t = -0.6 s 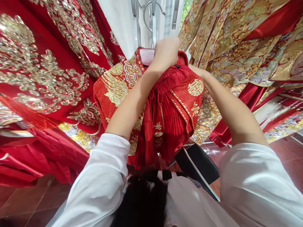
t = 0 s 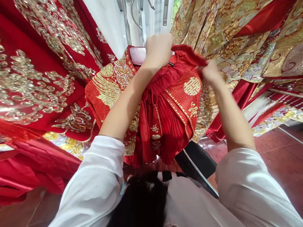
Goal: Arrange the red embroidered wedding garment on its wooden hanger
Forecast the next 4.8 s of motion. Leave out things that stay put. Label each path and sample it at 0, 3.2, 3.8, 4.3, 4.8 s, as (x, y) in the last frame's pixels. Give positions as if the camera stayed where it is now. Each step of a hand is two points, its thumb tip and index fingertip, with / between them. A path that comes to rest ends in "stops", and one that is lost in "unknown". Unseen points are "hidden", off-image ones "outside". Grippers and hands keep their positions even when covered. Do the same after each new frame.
red jacket with gold phoenix embroidery: (116, 91) (126, 98) (135, 103) (143, 104) (144, 105)
right hand: (199, 69)/(197, 68) (195, 113)/(192, 110) (213, 109)/(218, 111) (182, 82)/(185, 63) (168, 45)/(176, 56)

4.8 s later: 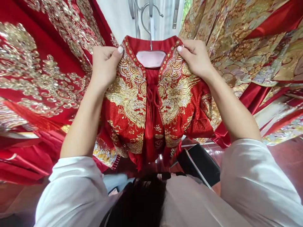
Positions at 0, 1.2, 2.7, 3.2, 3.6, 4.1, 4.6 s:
left hand: (126, 47)/(111, 64) (122, 90)/(114, 87) (149, 146)/(147, 142) (136, 146)/(138, 148) (151, 149)/(148, 150) (156, 150)/(154, 151) (157, 149)/(155, 150)
right hand: (174, 48)/(182, 59) (202, 141)/(201, 140) (161, 143)/(160, 137) (174, 148)/(175, 145) (166, 152)/(167, 147) (161, 152)/(163, 148) (160, 151)/(162, 146)

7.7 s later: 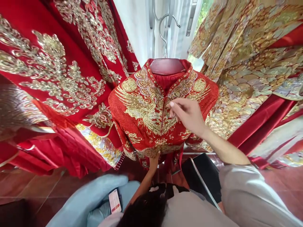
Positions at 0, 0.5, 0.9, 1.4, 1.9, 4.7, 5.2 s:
red jacket with gold phoenix embroidery: (160, 110) (160, 111) (160, 116) (163, 113) (163, 113) (209, 181) (209, 181)
red pleated embroidered skirt: (168, 163) (168, 163) (168, 163) (168, 163) (168, 163) (168, 163) (160, 116)

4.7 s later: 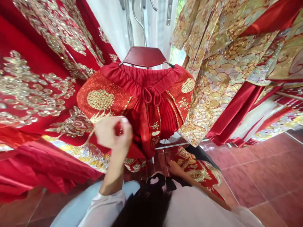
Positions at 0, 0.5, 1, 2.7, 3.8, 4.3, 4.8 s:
red pleated embroidered skirt: (144, 107) (147, 113) (147, 113) (147, 117) (146, 117) (150, 123) (153, 120)
left hand: (134, 121)/(134, 119) (146, 109)/(146, 111) (153, 134)/(152, 135) (146, 123)/(147, 123) (138, 124)/(142, 122) (116, 96)/(112, 87) (82, 73)/(73, 76)

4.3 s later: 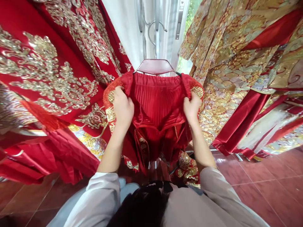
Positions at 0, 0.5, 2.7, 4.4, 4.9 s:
left hand: (129, 96)/(126, 89) (105, 77)/(98, 80) (112, 62)/(106, 48) unknown
right hand: (186, 98)/(183, 96) (209, 78)/(215, 80) (196, 87)/(196, 92) stops

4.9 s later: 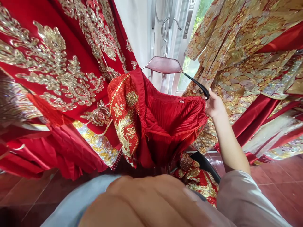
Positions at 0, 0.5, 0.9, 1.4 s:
red pleated embroidered skirt: (159, 123) (161, 127) (161, 126) (167, 119)
right hand: (206, 88)/(205, 94) (206, 88)/(204, 93) (216, 86)/(205, 95) (221, 67)/(218, 71)

